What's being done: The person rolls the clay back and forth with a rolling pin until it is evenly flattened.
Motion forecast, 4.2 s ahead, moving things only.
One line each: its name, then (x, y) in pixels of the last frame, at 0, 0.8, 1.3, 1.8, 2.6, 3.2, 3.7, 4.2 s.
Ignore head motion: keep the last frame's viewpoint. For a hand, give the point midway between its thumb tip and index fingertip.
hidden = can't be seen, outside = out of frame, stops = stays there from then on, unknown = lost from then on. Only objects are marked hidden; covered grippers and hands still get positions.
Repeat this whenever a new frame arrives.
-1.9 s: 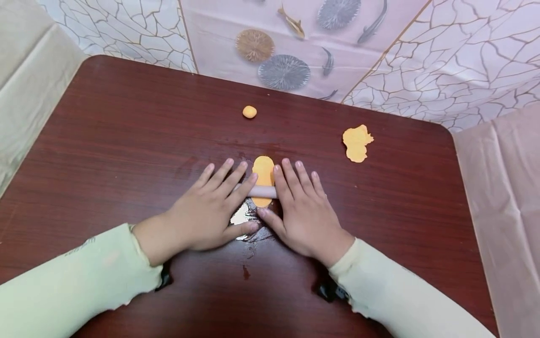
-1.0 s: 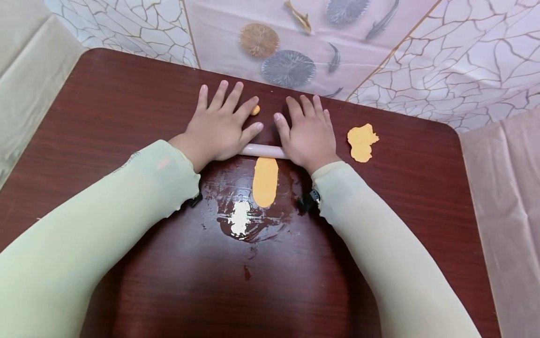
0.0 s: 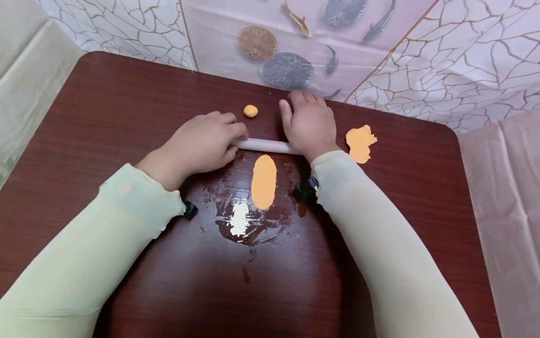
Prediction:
right hand: (291, 100) (285, 177) (277, 178) (284, 169) (311, 162) (265, 201) stops

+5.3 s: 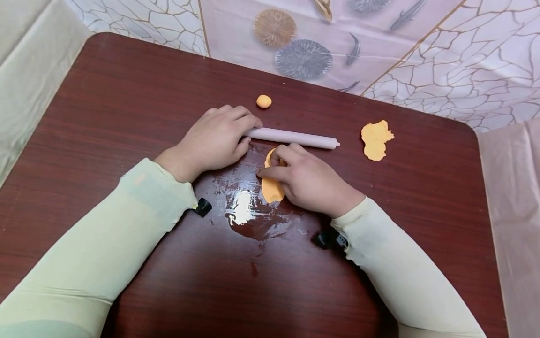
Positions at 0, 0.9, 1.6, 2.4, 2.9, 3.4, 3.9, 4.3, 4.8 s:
right hand: (274, 175) (279, 179) (277, 196) (280, 198) (286, 194) (291, 185) (286, 191) (279, 177) (273, 189)

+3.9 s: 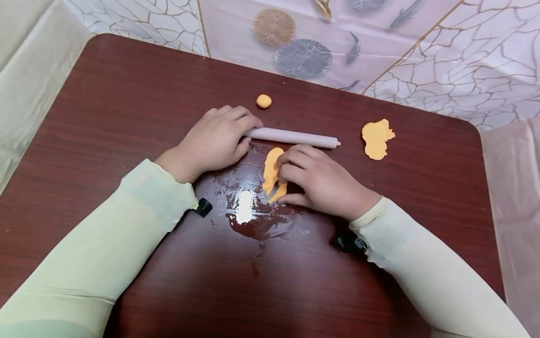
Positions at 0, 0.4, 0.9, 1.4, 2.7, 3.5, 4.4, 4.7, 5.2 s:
right hand: (286, 191) (279, 177) (273, 189) (274, 186) (281, 213) (280, 203) (281, 191) (282, 186) (282, 176)

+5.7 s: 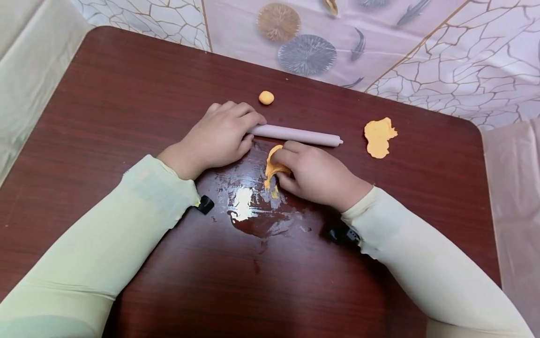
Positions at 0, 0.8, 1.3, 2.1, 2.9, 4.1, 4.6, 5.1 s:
right hand: (282, 171) (272, 176) (278, 168) (284, 165) (292, 151) (275, 165) (276, 165) unknown

